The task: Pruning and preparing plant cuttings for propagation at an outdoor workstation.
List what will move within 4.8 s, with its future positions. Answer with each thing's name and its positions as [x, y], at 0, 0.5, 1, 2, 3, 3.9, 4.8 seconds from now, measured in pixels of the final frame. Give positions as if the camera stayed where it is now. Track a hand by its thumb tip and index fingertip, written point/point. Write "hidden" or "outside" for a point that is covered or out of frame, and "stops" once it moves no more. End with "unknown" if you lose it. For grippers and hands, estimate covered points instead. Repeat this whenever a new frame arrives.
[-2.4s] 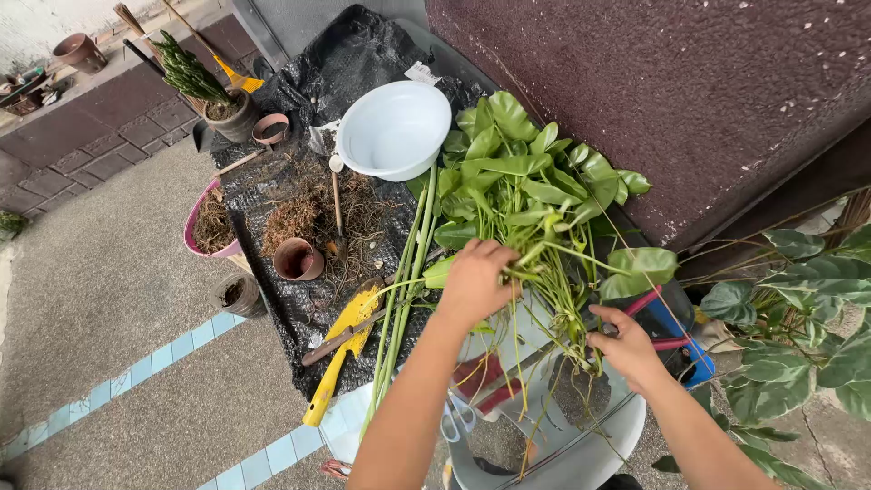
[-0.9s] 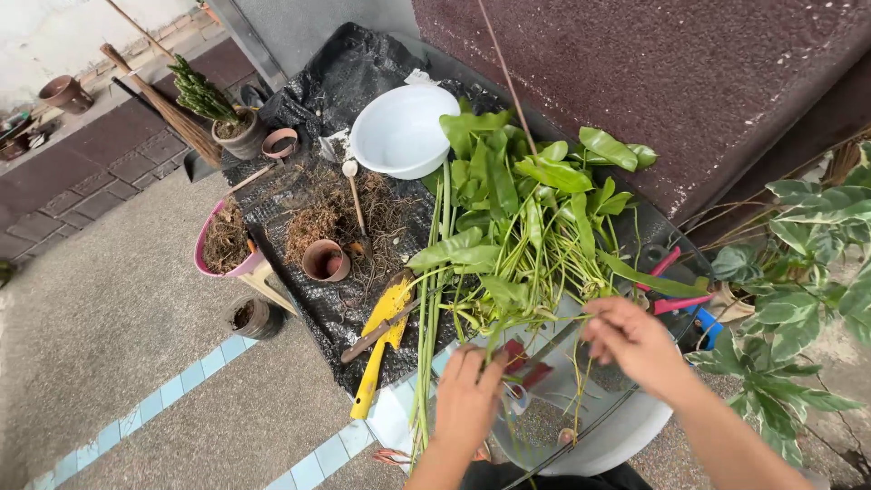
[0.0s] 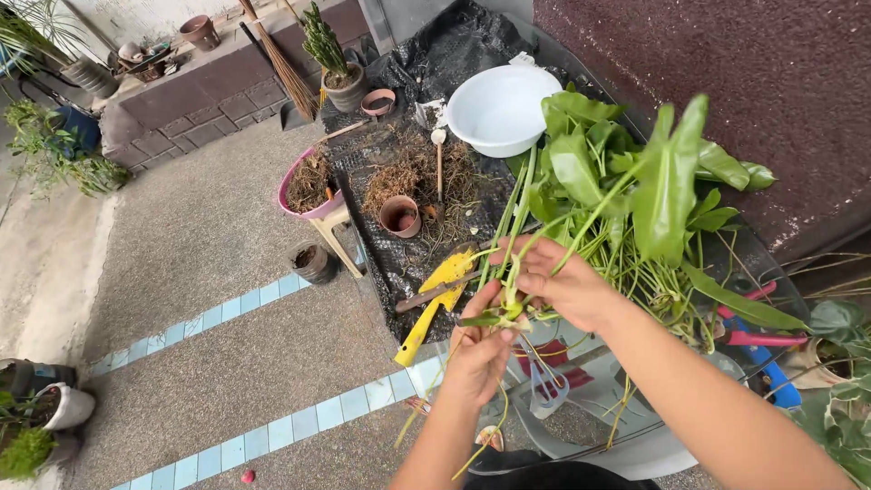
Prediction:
pink-handled pruning shears: [746, 324] [746, 324] [746, 324] [746, 324] [728, 463] [576, 376] [620, 366]
small leafy cutting: [565, 252] [521, 253] [420, 288] [434, 306] [440, 351] [472, 393] [382, 370]
left hand: [505, 333]/[494, 284] [494, 345]/[489, 298] [482, 373]/[473, 333] [524, 381]/[509, 344] [552, 367]/[535, 329] [534, 359]/[518, 332] [471, 358]/[456, 341]
right hand: [520, 283]/[504, 244] [506, 278]/[497, 228] [442, 331]/[425, 295] [777, 371]/[739, 320] [714, 485]/[709, 411] [580, 412]/[588, 374] [564, 408]/[571, 392]

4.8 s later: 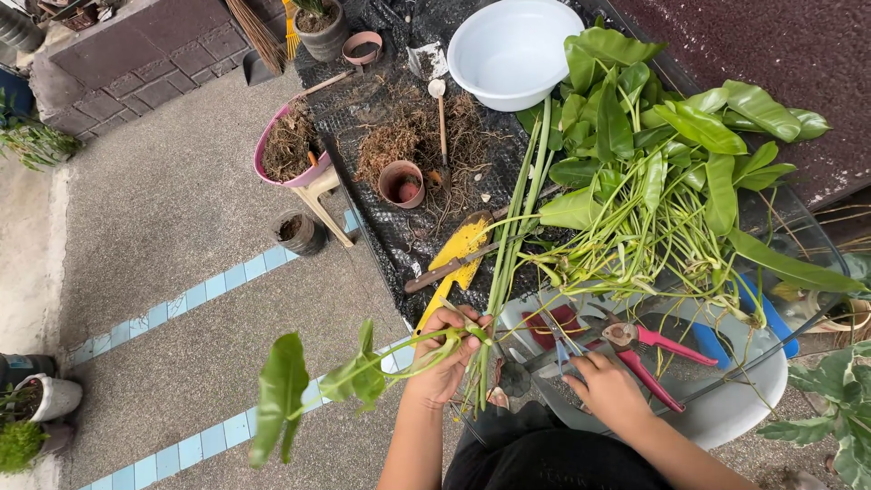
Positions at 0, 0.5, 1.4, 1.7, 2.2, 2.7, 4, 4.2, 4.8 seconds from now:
light blue scissors: [565, 347] [575, 364] [561, 363] [556, 359] [579, 356] [583, 367] [594, 366] stops
small leafy cutting: [381, 365] [384, 373] [389, 367] [389, 357] [381, 324] [457, 265] [512, 100] stops
left hand: [478, 345]/[461, 327] [478, 326]/[461, 313] [487, 333]/[473, 304] [493, 345]/[483, 318] [469, 339]/[461, 317] [465, 344]/[467, 323] [518, 288]/[511, 261] [557, 264]/[562, 251] [598, 289]/[591, 273]
right hand: [570, 376]/[576, 360] [586, 378]/[585, 356] [561, 388]/[560, 370] [564, 382]/[554, 365] [576, 378]/[589, 354] [568, 369]/[566, 336] [591, 245]/[589, 230] [678, 268]/[681, 255] [601, 346]/[590, 325]

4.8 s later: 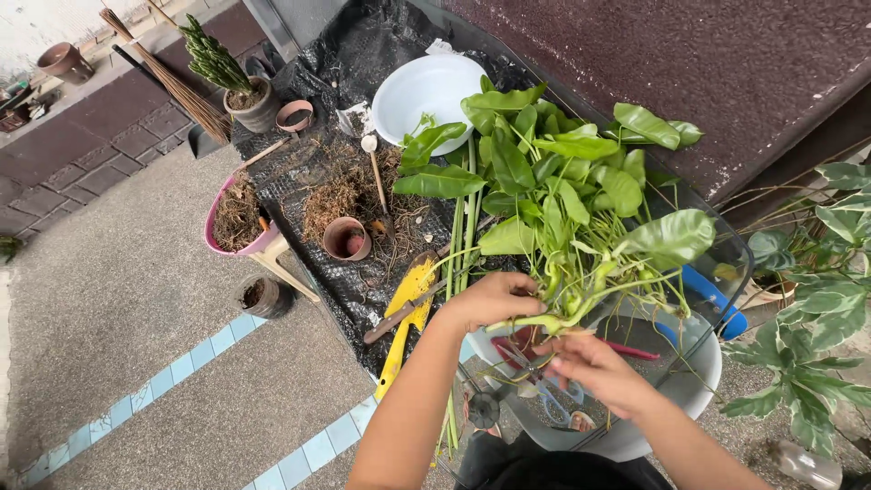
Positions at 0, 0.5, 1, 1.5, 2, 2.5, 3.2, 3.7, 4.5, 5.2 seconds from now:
large thick-stemmed leafy cutting: [578, 293] [517, 260] [477, 231] [469, 248] [395, 254] [413, 269] [365, 299] [403, 279] [440, 288] [448, 285]
thin-stemmed leafy cutting: hidden [598, 224] [563, 180] [528, 248] hidden hidden hidden [488, 263] [495, 264] [514, 260]
left hand: [537, 312]/[532, 297] [497, 352]/[519, 322] [487, 300]/[479, 269] [491, 315]/[481, 285] [447, 314]/[430, 305] [414, 347]/[405, 316] [403, 349]/[375, 311] [451, 347]/[440, 331] [452, 358]/[448, 329] [458, 339]/[440, 318]
right hand: [554, 364]/[542, 345] [582, 260]/[561, 229] [555, 190]/[545, 152] [527, 302]/[505, 257] [522, 265]/[526, 242] [582, 267]/[582, 241] [532, 290]/[531, 280] [482, 336]/[470, 328] [492, 326]/[473, 300] [486, 319]/[474, 310]

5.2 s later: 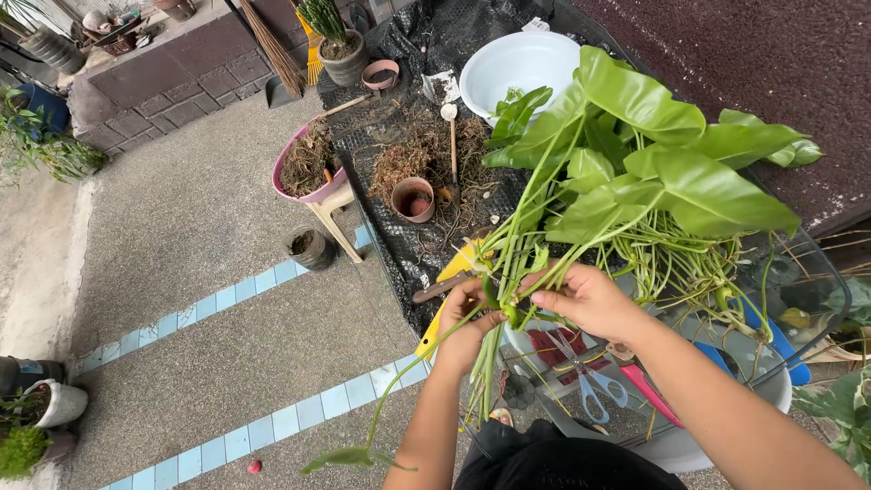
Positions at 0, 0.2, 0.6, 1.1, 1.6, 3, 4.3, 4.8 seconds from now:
large thick-stemmed leafy cutting: [504, 259] [502, 252] [500, 253] [502, 253] [455, 247] [434, 262] [190, 248] [275, 238]
thin-stemmed leafy cutting: [578, 245] [586, 234] [578, 231] [575, 240] [502, 262] [518, 371] [650, 264] [609, 241]
left hand: [502, 314]/[487, 291] [498, 307]/[489, 287] [494, 290]/[494, 281] [506, 305]/[505, 297] [491, 299]/[492, 292] [484, 292]/[483, 292] [244, 247]/[250, 252] [338, 258]/[338, 260]
right hand: [537, 297]/[526, 287] [538, 290]/[527, 281] [550, 280]/[538, 270] [564, 290]/[552, 261] [582, 293]/[570, 278] [538, 326]/[527, 321] [744, 239]/[749, 237] [577, 133]/[568, 136]

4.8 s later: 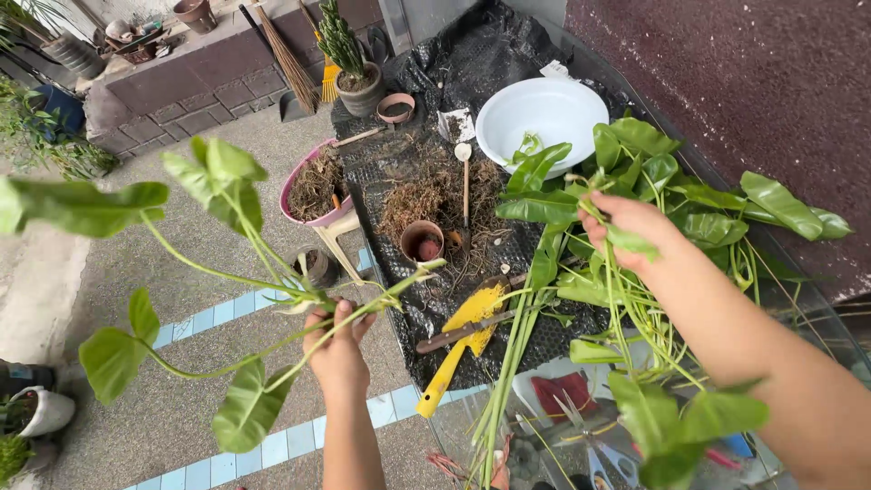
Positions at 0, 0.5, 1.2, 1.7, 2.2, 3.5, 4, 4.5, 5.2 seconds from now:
pink-handled pruning shears: [717, 456] [717, 456] [717, 456] [717, 456] [659, 457] [612, 457] [610, 450] [634, 473] [667, 468]
large thick-stemmed leafy cutting: [279, 279] [340, 232] [424, 314] [464, 340] [473, 361] [482, 366] [480, 364] [479, 344] [511, 342]
thin-stemmed leafy cutting: [626, 306] [508, 165] stops
left hand: [341, 304]/[341, 305] [406, 291]/[399, 293] [470, 334]/[461, 327] [476, 350]/[470, 344] [497, 356]/[489, 350] [519, 370]/[515, 368] [516, 376]/[510, 375] [504, 386]/[491, 388] [558, 398]/[565, 380]
right hand: [599, 191]/[589, 192] [578, 184]/[580, 186] [629, 414]/[621, 397] outside/[647, 433] outside/[692, 433] [599, 477]/[604, 428] [603, 473]/[605, 439] outside/[650, 455] outside/[659, 471]

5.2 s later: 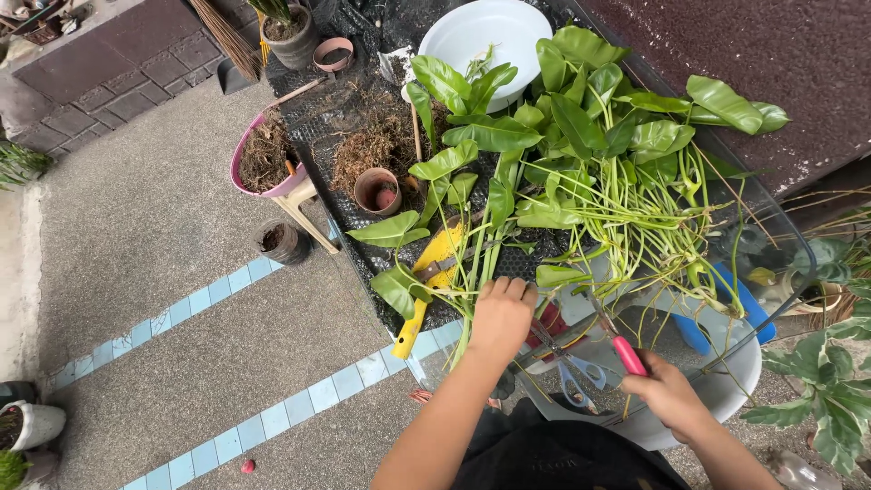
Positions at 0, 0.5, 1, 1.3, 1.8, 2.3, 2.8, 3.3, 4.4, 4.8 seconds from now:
pink-handled pruning shears: [619, 344] [603, 346] [580, 352] [576, 351] [577, 348] [579, 351] [608, 344] [600, 341] [588, 299] [590, 297]
short stem cutting with a leaf: [442, 295] [398, 249] [384, 269] [398, 256] [399, 259] [404, 261] [425, 285] [436, 288] [343, 76] [466, 97]
left hand: [523, 307]/[528, 290] [499, 290]/[512, 266] [495, 289]/[511, 259] [504, 296]/[520, 271] [506, 296]/[521, 274] [506, 296]/[520, 274] [500, 279]/[515, 266] [509, 285]/[520, 274] [476, 3]/outside [517, 92]/[508, 73]
right hand: [623, 384]/[624, 357] [609, 378]/[598, 346] [584, 385]/[576, 336] [576, 380]/[573, 331] [579, 376]/[581, 330] [587, 375]/[588, 336] [608, 381]/[598, 343] [598, 378]/[585, 335] [590, 356]/[589, 335] [594, 353]/[589, 334]

